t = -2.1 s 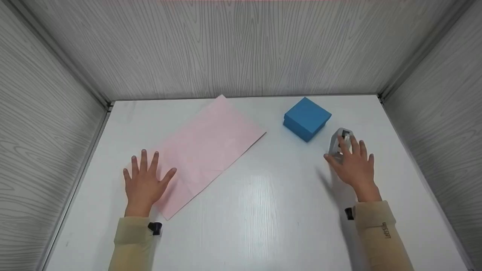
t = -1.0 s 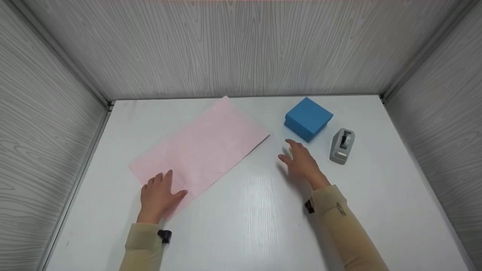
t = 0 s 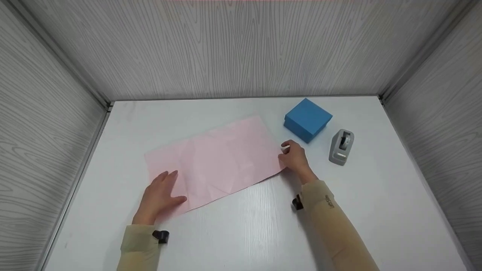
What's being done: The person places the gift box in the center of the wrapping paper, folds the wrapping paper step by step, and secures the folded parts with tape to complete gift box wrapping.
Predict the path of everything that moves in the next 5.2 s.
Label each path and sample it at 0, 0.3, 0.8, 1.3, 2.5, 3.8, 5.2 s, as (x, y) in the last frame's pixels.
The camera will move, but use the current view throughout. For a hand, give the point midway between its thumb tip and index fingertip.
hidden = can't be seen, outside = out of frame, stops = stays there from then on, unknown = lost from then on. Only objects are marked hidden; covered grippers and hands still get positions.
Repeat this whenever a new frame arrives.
pink and purple wrapping paper: (215, 163) (216, 165) (219, 166) (224, 166) (245, 176) (247, 180) (249, 183)
left hand: (176, 180) (159, 184) (160, 189) (156, 176) (179, 182) (194, 182) (194, 179)
right hand: (277, 147) (280, 150) (281, 153) (285, 158) (310, 187) (291, 172) (296, 167)

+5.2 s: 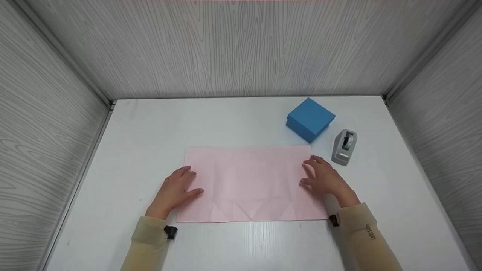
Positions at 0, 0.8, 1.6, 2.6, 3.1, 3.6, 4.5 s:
blue gift box: (310, 120) (310, 120) (307, 119) (269, 125) (264, 126) (260, 123) (252, 151)
left hand: (196, 178) (204, 154) (221, 146) (242, 136) (246, 135) (239, 128) (231, 154)
right hand: (298, 167) (316, 127) (316, 123) (284, 124) (278, 125) (274, 123) (267, 154)

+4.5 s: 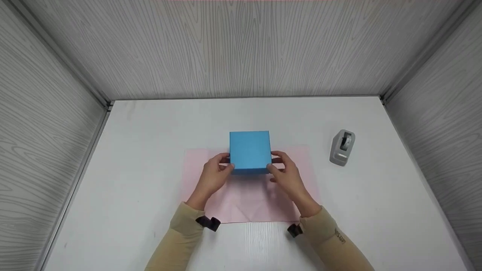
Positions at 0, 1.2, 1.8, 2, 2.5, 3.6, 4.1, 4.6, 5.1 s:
pink and purple wrapping paper: (248, 183) (248, 183) (248, 183) (248, 180) (248, 173) stops
blue gift box: (250, 152) (249, 167) (249, 167) (249, 164) (250, 157) (249, 157) (250, 158) (250, 163) (250, 166)
left hand: (229, 155) (215, 172) (209, 175) (209, 173) unknown
right hand: (266, 154) (278, 169) (288, 176) (289, 175) (289, 166) (266, 152) (263, 157) (264, 162) (265, 166)

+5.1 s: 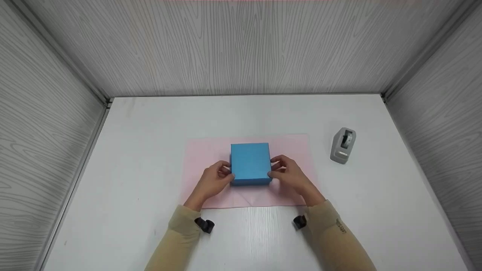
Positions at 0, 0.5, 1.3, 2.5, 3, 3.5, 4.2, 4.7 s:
left hand: (230, 167) (230, 168) (226, 166) (225, 167) (230, 164) (228, 167) (218, 179) (218, 179)
right hand: (266, 163) (267, 165) (269, 163) (272, 161) (268, 159) (272, 159) (314, 177) (311, 177)

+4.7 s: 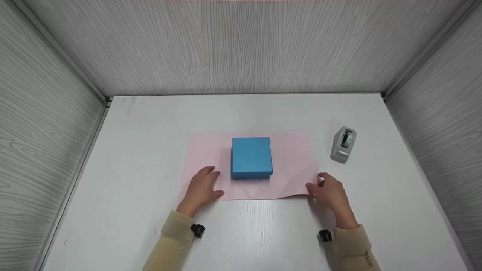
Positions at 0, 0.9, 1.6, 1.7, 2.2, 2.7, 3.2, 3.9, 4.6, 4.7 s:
pink and purple wrapping paper: (250, 164) (250, 164) (250, 164) (250, 164) (248, 163) (243, 163) stops
right hand: (311, 176) (317, 169) (312, 171) (310, 170) (299, 170) (282, 169) (262, 170) (247, 172) stops

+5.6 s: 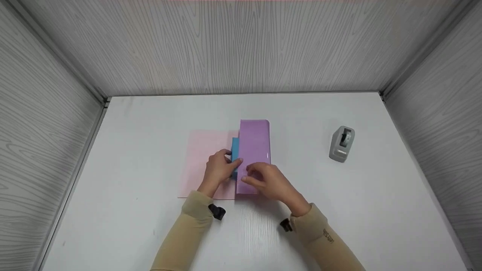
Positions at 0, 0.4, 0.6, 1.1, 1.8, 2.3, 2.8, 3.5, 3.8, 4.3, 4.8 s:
left hand: (234, 153) (234, 153) (234, 153) (234, 154) (237, 156) (237, 156) (236, 154) (230, 154) (205, 159) (183, 172) (183, 174)
right hand: (242, 172) (259, 148) (260, 146) (259, 148) stops

